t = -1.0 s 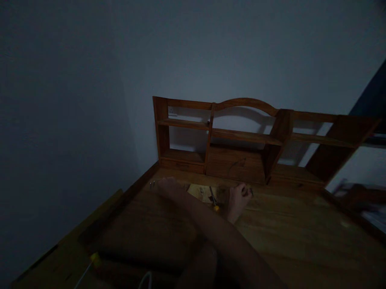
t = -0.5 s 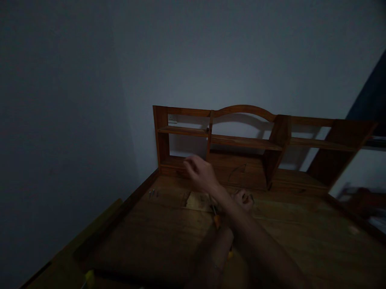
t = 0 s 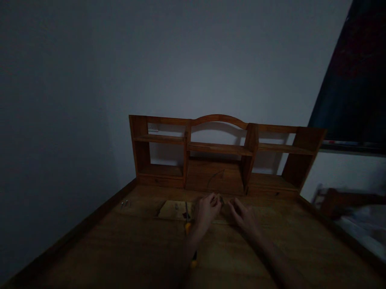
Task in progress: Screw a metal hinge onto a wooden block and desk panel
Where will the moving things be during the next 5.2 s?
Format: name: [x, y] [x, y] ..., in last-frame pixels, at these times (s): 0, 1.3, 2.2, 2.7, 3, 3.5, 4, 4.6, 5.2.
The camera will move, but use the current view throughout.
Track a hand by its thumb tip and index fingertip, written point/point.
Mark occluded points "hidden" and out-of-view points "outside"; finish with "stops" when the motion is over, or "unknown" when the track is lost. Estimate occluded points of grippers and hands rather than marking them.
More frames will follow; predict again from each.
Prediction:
left hand: [217, 199]/[217, 202] [221, 203]/[219, 202] [220, 201]/[218, 200] [219, 200]/[217, 201] [218, 201]/[215, 202] [220, 200]/[213, 207] stops

